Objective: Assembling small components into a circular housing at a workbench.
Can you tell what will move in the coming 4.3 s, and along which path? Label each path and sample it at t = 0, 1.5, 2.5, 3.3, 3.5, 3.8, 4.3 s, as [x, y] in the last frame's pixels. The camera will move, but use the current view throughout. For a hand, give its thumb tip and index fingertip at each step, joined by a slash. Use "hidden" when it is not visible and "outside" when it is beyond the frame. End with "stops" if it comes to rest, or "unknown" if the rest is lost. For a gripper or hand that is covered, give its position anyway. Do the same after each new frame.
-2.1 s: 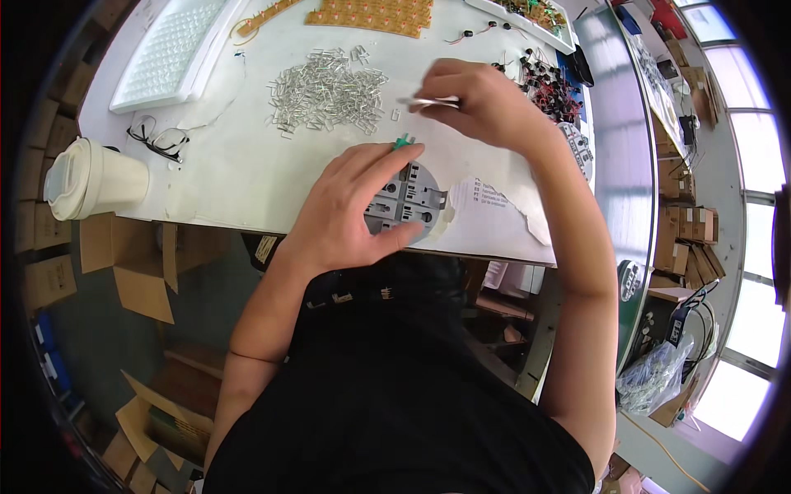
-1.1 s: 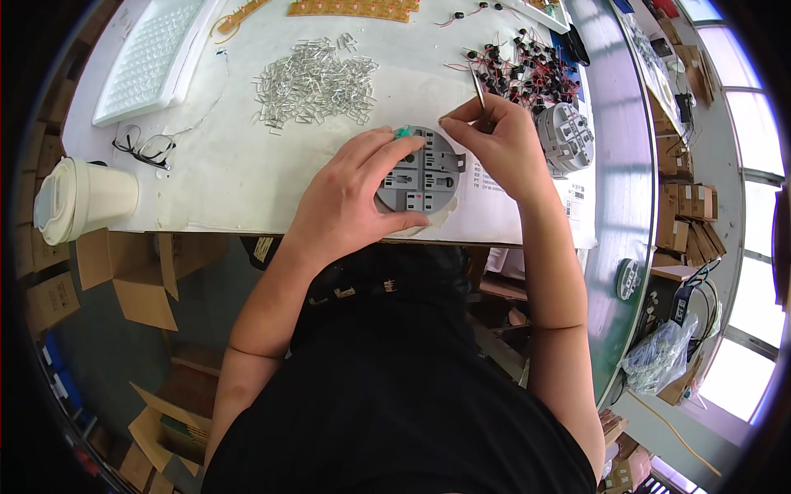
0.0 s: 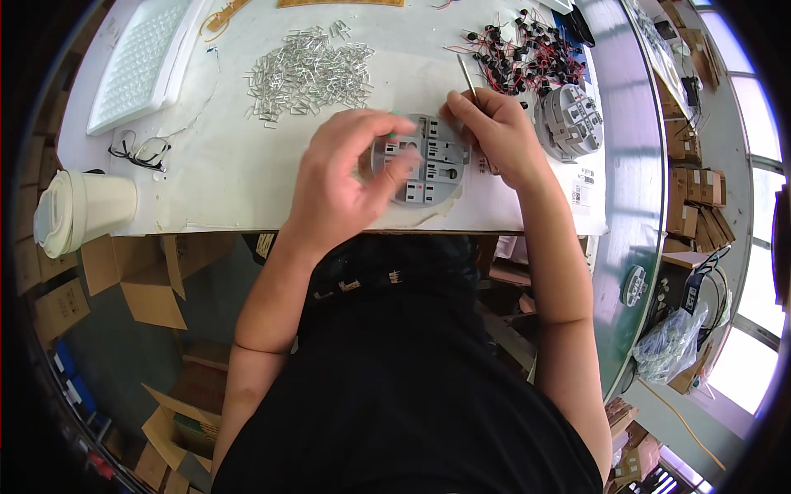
gray circular housing: [419, 159] [456, 161] [445, 160] [445, 160] [445, 160] [450, 160] [438, 168]
metal tweezers: [472, 91] hidden [513, 153] [521, 155] [524, 146] [471, 168] [478, 192]
small green plastic piece: [393, 136] [455, 125] stops
black buzzer with wires: hidden [512, 12] [484, 166] [475, 169] [482, 168] [473, 172] [460, 177]
left hand: [416, 170]/[406, 112] [468, 137]/[473, 104] [455, 165]/[446, 160] [467, 169]/[454, 171] [471, 171]/[464, 172] [442, 176]/[435, 163] [438, 207]/[441, 134]
right hand: [442, 100]/[444, 119] [505, 18]/[508, 10] [486, 175]/[489, 154] [476, 180]/[480, 158] [481, 182]/[481, 166] [486, 176]/[484, 162] [482, 192]/[481, 193]

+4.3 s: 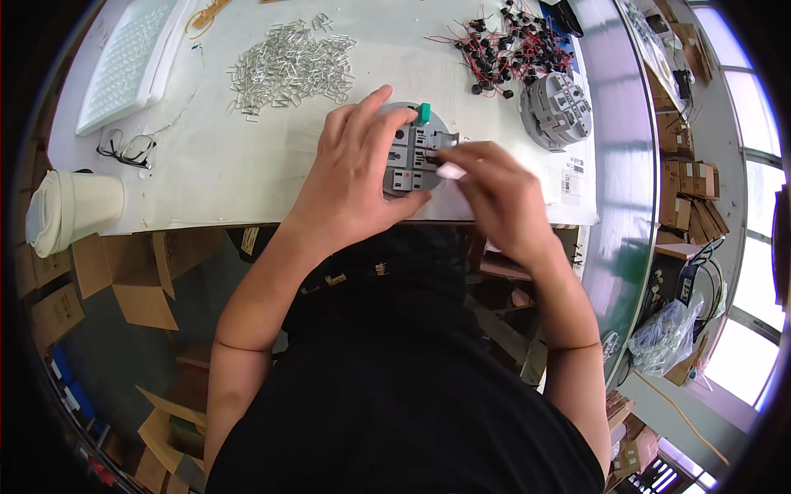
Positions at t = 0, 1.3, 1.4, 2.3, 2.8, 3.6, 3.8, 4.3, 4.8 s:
gray circular housing: [412, 149] [436, 139] [436, 139] [427, 139] [428, 137] [430, 146] [431, 142] [523, 154] [692, 165]
metal tweezers: [455, 173] [438, 150] [437, 150] [426, 149] [423, 147] [417, 143] [415, 140] hidden hidden
small green plastic piece: [424, 112] hidden hidden hidden hidden hidden hidden hidden [458, 119]
left hand: [414, 192]/[413, 114] [423, 192]/[417, 99] [422, 192]/[416, 99] [419, 190]/[408, 100] [420, 188]/[409, 100] [420, 195]/[411, 108] [420, 193]/[412, 104] [459, 163]/[471, 103] [512, 131]/[524, 111]
right hand: [459, 173]/[458, 174] [452, 155]/[478, 161] [450, 154]/[475, 160] [440, 153]/[461, 157] unknown

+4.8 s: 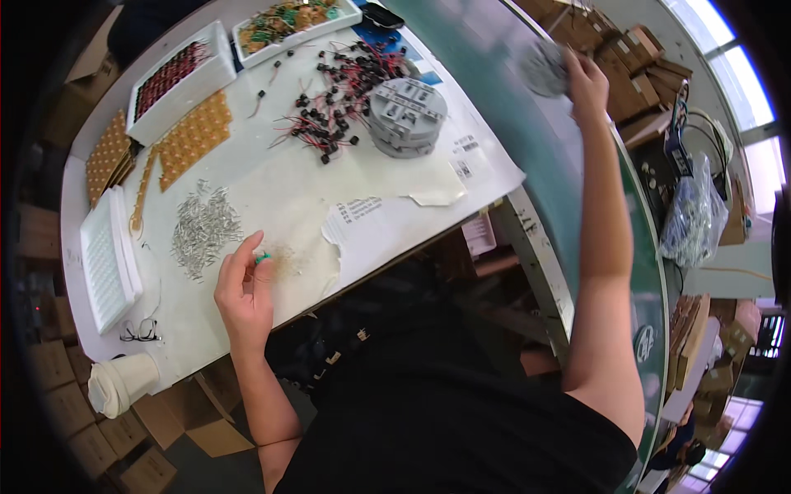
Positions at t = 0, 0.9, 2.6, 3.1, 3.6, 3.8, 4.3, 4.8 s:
gray circular housing: [408, 107] [280, 263] [274, 275] [269, 278] [264, 284] [262, 287] [270, 280] [273, 274]
metal tweezers: hidden [267, 289] [238, 195] [239, 222] [224, 243] [227, 240] [243, 238] [250, 232]
small green plastic piece: [262, 258] hidden hidden hidden hidden hidden [233, 290] [219, 286]
left hand: [268, 260]/[265, 242] [233, 321]/[192, 284] [254, 325]/[219, 287] [254, 326]/[218, 290] [254, 329]/[217, 294] [253, 329]/[217, 294] [261, 322]/[227, 285] [237, 293]/[216, 271]
right hand: [564, 60]/[562, 62] [257, 261]/[249, 260] [242, 223]/[242, 217] [239, 258]/[242, 250] [231, 279]/[242, 266] [231, 276]/[245, 263] [242, 269]/[259, 258] [243, 259]/[263, 252]

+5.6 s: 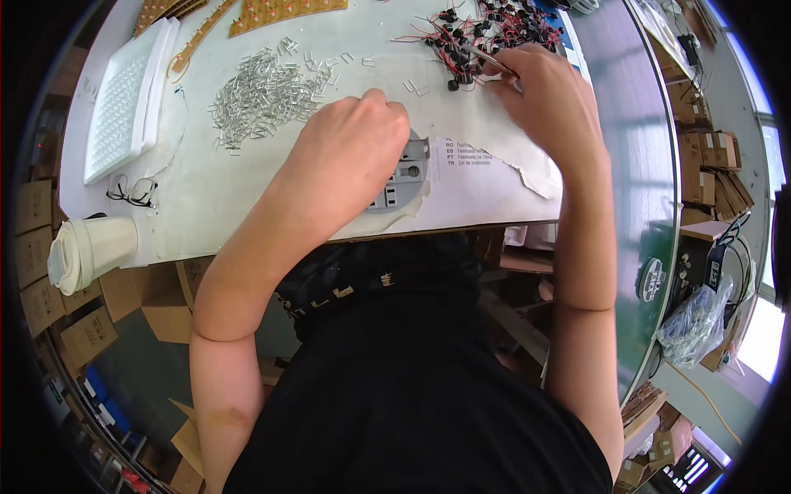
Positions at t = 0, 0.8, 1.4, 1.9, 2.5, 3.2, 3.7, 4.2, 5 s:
gray circular housing: [388, 169] [325, 198] [334, 187] [329, 201] [340, 198] [345, 182] [348, 191] [354, 190] [691, 143]
metal tweezers: [492, 61] [421, 145] [374, 201] [377, 188] [381, 169] [347, 189] [351, 192] [345, 192] hidden
small green plastic piece: hidden [341, 151] [341, 151] [341, 151] hidden hidden hidden hidden [412, 141]
black buzzer with wires: [489, 69] [370, 173] [368, 191] [366, 202] hidden hidden hidden hidden hidden
left hand: [381, 140]/[377, 130] [353, 187]/[348, 156] [347, 200]/[333, 197] [355, 222]/[338, 169] [346, 254]/[313, 201] [358, 236]/[318, 140] [363, 241]/[322, 146] [366, 241]/[327, 146] [424, 152]/[434, 132]
right hand: [483, 80]/[487, 70] [371, 183]/[371, 168] [392, 198]/[373, 184] [390, 220]/[376, 207] [392, 181]/[403, 177] [359, 194]/[385, 192] [377, 199]/[385, 195] [383, 202]/[381, 197] [703, 163]/[703, 157]

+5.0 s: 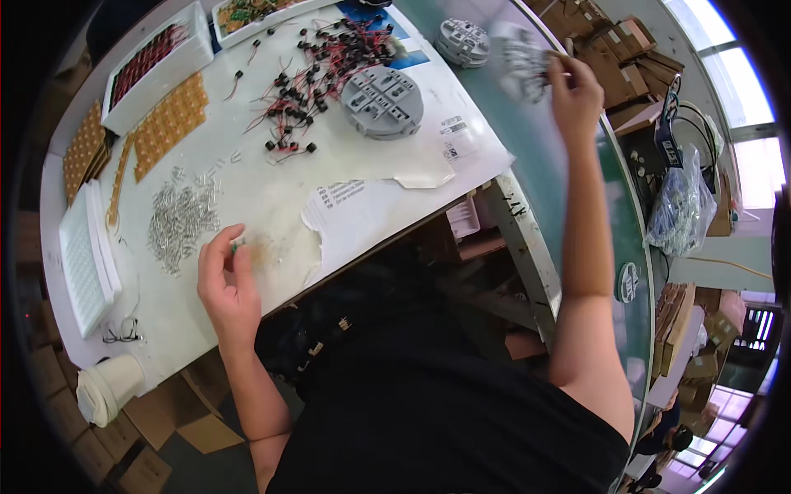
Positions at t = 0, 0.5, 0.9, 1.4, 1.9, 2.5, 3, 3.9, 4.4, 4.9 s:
gray circular housing: [463, 41] [463, 41] [464, 40] [369, 85] [280, 262] [279, 251] [274, 256] [263, 265] stops
metal tweezers: hidden hidden hidden hidden [176, 208] [185, 192] [208, 236] [207, 248] [218, 235] [231, 221]
small green plastic piece: [235, 246] [252, 232] [228, 266] [183, 314] hidden hidden hidden hidden [206, 296] [215, 281]
left hand: [245, 248]/[244, 232] [256, 233]/[256, 217] [230, 267]/[227, 255] [194, 319]/[181, 308] [230, 344]/[199, 313] [235, 330]/[195, 295] unknown
right hand: [550, 70]/[552, 64] [546, 69]/[560, 53] [427, 77]/[433, 25] [260, 251]/[215, 169] [192, 227]/[192, 214] [190, 233]/[195, 223] [211, 267]/[222, 259] [209, 272]/[225, 263] [217, 262]/[234, 255] [232, 251]/[248, 242]

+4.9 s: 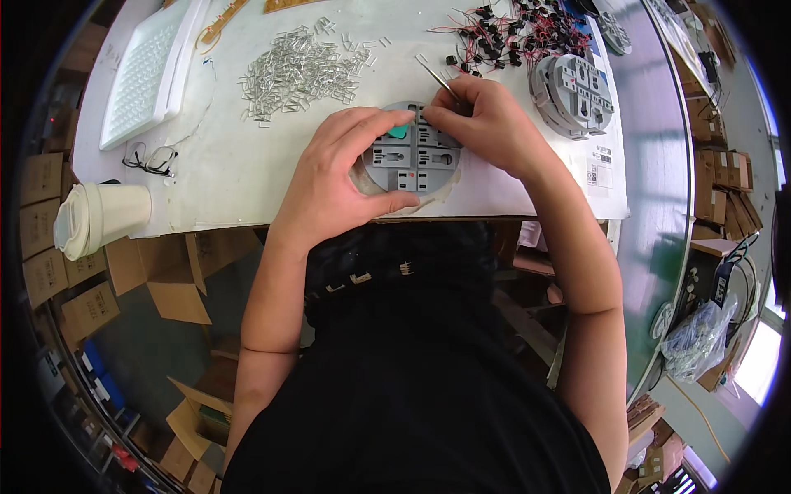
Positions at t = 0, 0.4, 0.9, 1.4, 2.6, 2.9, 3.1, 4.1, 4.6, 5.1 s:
gray circular housing: [412, 148] [418, 148] [430, 142] [434, 143] [408, 150] [408, 150] [408, 150] [413, 159] [395, 158] hidden
metal tweezers: [445, 84] [453, 81] [466, 67] [490, 14] [500, 83] [531, 91] [531, 118] [448, 200] [437, 203] [433, 190]
small green plastic piece: [398, 131] [402, 131] [422, 108] hidden [429, 115] stops
black buzzer with wires: hidden hidden [466, 57] [465, 52] [446, 72] [461, 77] [467, 114] [436, 161] [418, 164] [412, 160]
left hand: [409, 197]/[411, 120] [415, 193]/[421, 117] [425, 114]/[428, 89] [435, 114]/[441, 97] [429, 78]/[433, 76] [440, 91]/[439, 95] [431, 120]/[427, 130] [422, 184]/[420, 146] [405, 199]/[396, 159] unknown
right hand: [426, 114]/[441, 118] [438, 112]/[450, 118] [459, 78]/[457, 96] [467, 41]/[477, 37] [447, 81]/[444, 59] [458, 93]/[458, 77] [466, 119]/[463, 103] [466, 183]/[442, 164] [431, 179]/[421, 164] [435, 174]/[420, 158]

